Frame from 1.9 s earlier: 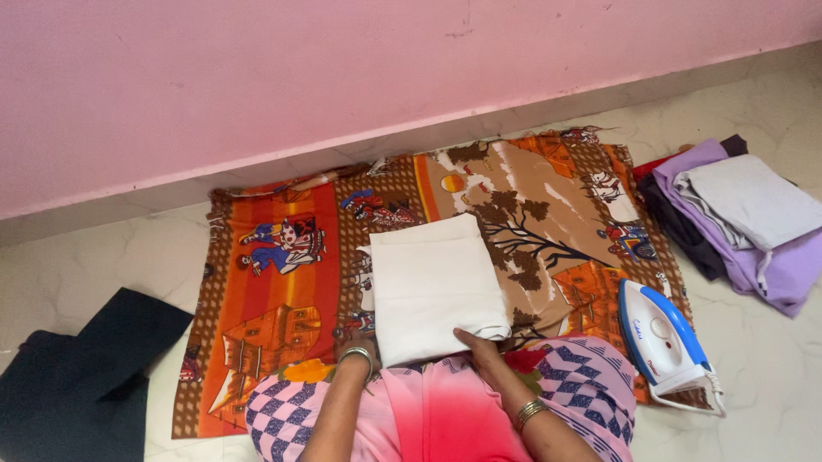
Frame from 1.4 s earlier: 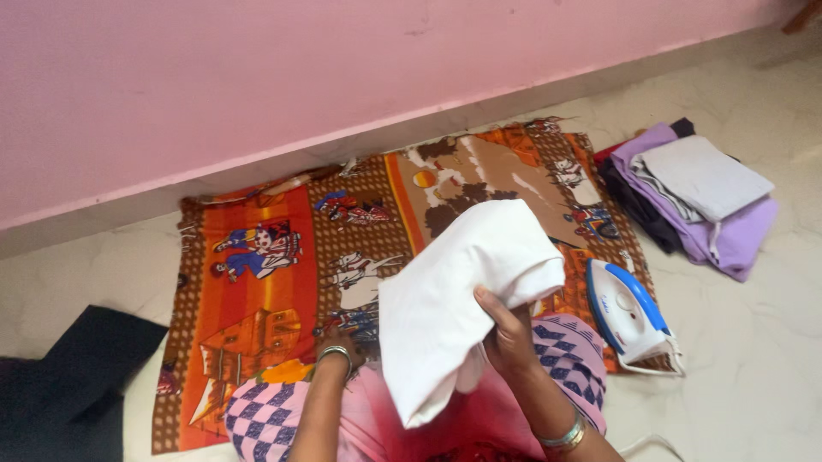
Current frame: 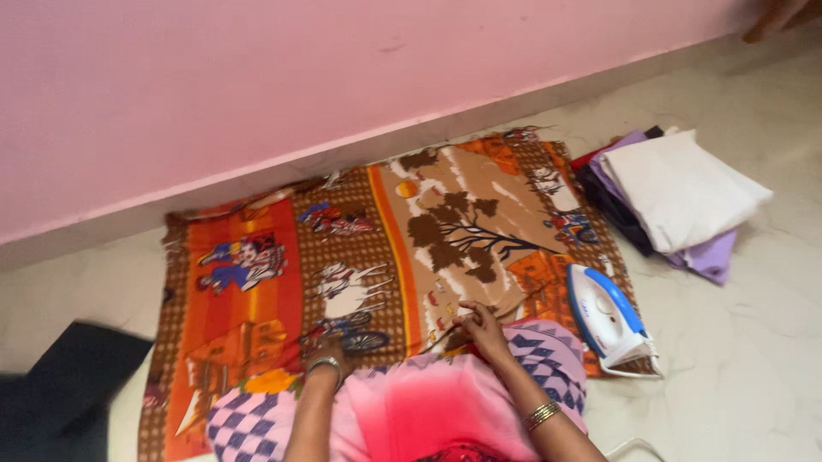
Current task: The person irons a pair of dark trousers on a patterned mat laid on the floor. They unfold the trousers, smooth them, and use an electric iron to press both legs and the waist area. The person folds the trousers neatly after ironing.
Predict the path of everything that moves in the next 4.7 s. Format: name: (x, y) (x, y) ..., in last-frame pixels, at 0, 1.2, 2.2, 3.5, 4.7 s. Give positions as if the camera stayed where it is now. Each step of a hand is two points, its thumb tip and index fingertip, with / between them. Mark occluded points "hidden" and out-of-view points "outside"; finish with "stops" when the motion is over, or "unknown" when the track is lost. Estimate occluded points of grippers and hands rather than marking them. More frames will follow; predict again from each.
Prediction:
dark trousers: (64, 400) (64, 400) (27, 373) (446, 279) (433, 306)
left hand: (359, 362)/(331, 334) outside outside (419, 355)/(416, 342) (443, 395)/(440, 358)
right hand: (465, 319)/(461, 304) (414, 362)/(419, 348) (422, 366)/(424, 355) (497, 297)/(505, 299) (470, 312)/(447, 317)

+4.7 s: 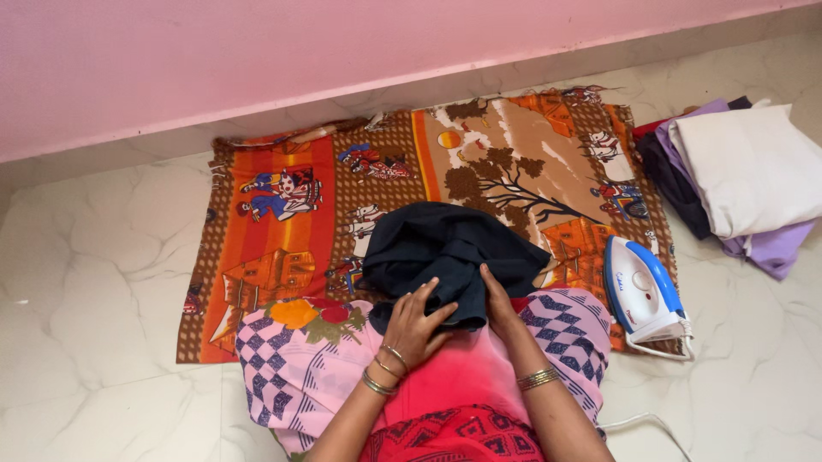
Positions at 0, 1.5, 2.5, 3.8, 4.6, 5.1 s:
dark trousers: (450, 259) (269, 279) (336, 227) (397, 227) (387, 93) (419, 228)
left hand: (447, 335)/(449, 299) outside (75, 218)/(46, 206) (283, 283)/(266, 287) (174, 88)/(179, 103) (278, 267)/(264, 258)
right hand: (485, 267)/(462, 270) (423, 312)/(425, 289) (634, 198)/(633, 188) (547, 253)/(542, 241) (611, 97)/(620, 57) (563, 239)/(570, 220)

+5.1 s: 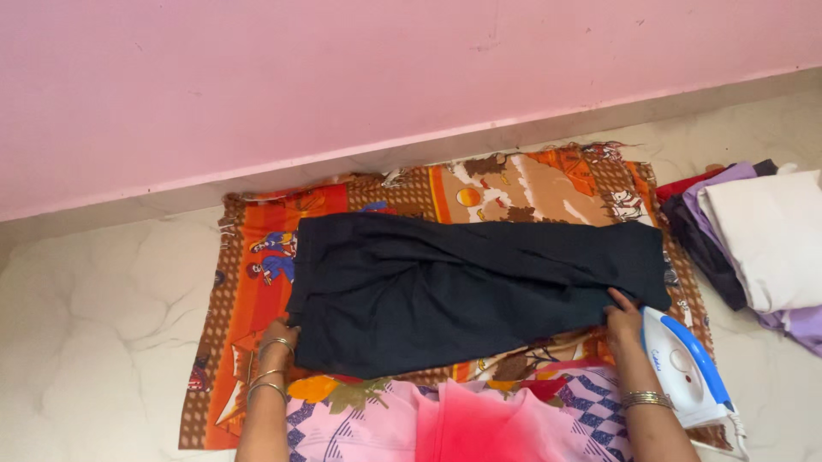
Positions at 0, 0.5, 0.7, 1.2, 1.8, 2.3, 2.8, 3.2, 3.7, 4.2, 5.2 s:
dark trousers: (450, 285) (441, 188) (481, 207) (415, 270) (394, 261) (404, 275) (402, 265) stops
blue and white electric iron: (683, 367) (683, 367) (683, 367) (683, 367) (683, 367) (683, 367) (683, 367) (669, 353) (740, 338) (691, 371) (688, 364)
left hand: (302, 325)/(287, 314) (228, 212)/(226, 211) (237, 250)/(232, 244) (297, 347)/(276, 344) (232, 275)/(227, 285) (267, 371)/(248, 371) (363, 340)/(352, 323) (418, 365)/(416, 333) (422, 370)/(423, 337) (470, 354)/(476, 339) (467, 364)/(479, 342)
right hand: (605, 303)/(611, 282) (702, 134)/(736, 82) (727, 214)/(772, 177) (617, 292)/(635, 277) (683, 235)/(698, 224) (666, 277)/(666, 276) (704, 295)/(747, 296) (671, 343)/(696, 330) (743, 337)/(774, 322) (695, 363)/(715, 347) (697, 358)/(720, 340)

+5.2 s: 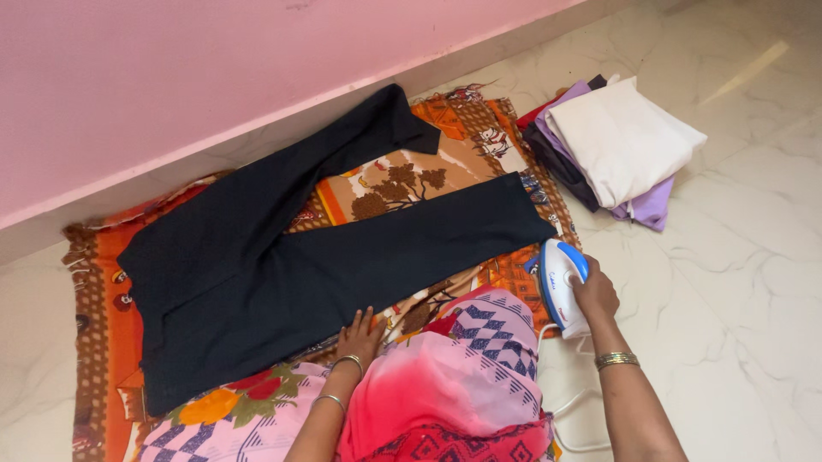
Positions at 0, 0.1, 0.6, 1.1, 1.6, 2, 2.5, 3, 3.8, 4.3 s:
blue and white electric iron: (564, 285) (564, 280) (575, 286) (575, 286) (575, 286) (567, 282) (527, 231) (399, 275) (400, 263) (417, 251)
left hand: (376, 343)/(384, 318) (377, 345)/(384, 316) (381, 351)/(385, 320) (379, 352)/(387, 321) (378, 352)/(387, 320) (375, 350)/(384, 318) (376, 367)/(357, 324) (362, 358)/(349, 324) stops
right hand: (570, 277)/(586, 256) (567, 271)/(593, 248) (524, 225)/(543, 217) (521, 206)/(531, 192) (520, 222)/(538, 211) (579, 284)/(594, 268) (526, 224)/(542, 216) (388, 264)/(404, 250) (392, 248)/(410, 239) (412, 235)/(429, 227)

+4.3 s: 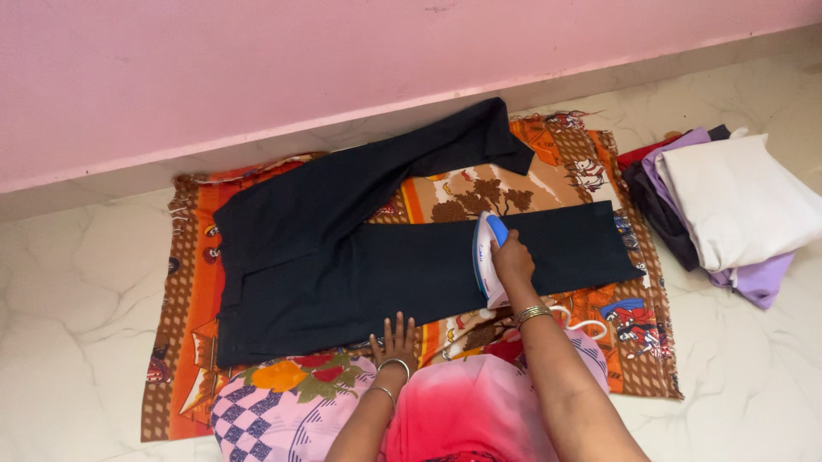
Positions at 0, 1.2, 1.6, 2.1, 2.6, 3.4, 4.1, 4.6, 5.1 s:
blue and white electric iron: (493, 258) (538, 255) (547, 255) (566, 248) (579, 246) (592, 245) (602, 245) (609, 258) (600, 239)
right hand: (492, 242)/(510, 238) (539, 241)/(558, 239) (548, 240)/(568, 239) (570, 232)/(588, 231) (583, 232)/(601, 232) (597, 231)/(618, 232) (608, 233)/(629, 232) (616, 244)/(638, 239) (602, 226)/(622, 219)

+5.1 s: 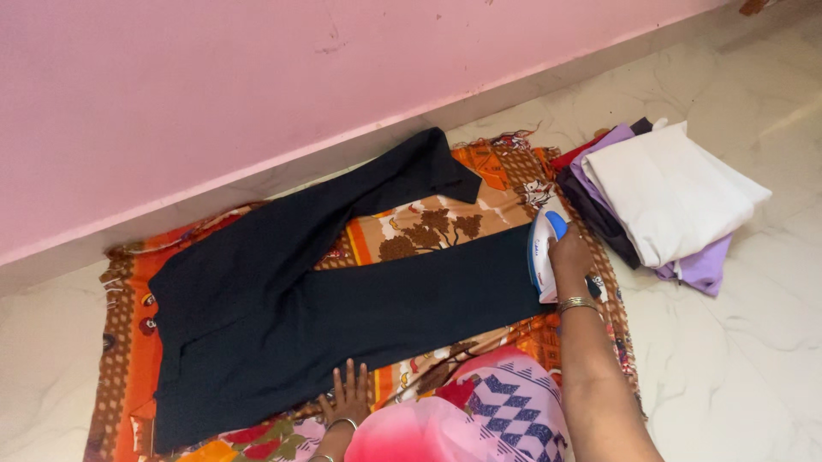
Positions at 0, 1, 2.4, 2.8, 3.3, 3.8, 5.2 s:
blue and white electric iron: (548, 254) (545, 285) (426, 332) (426, 332) (426, 332) (405, 327) (321, 348)
left hand: (369, 393)/(363, 364) (368, 397)/(363, 368) (345, 451)/(338, 432) outside outside/(329, 457) (203, 400)/(192, 398) (240, 405)/(231, 388)
right hand: (549, 239)/(569, 229) (561, 281)/(549, 263) (370, 433)/(392, 427) (394, 451)/(405, 437) (380, 444)/(400, 433) (429, 332)/(416, 304) (329, 348)/(312, 336)

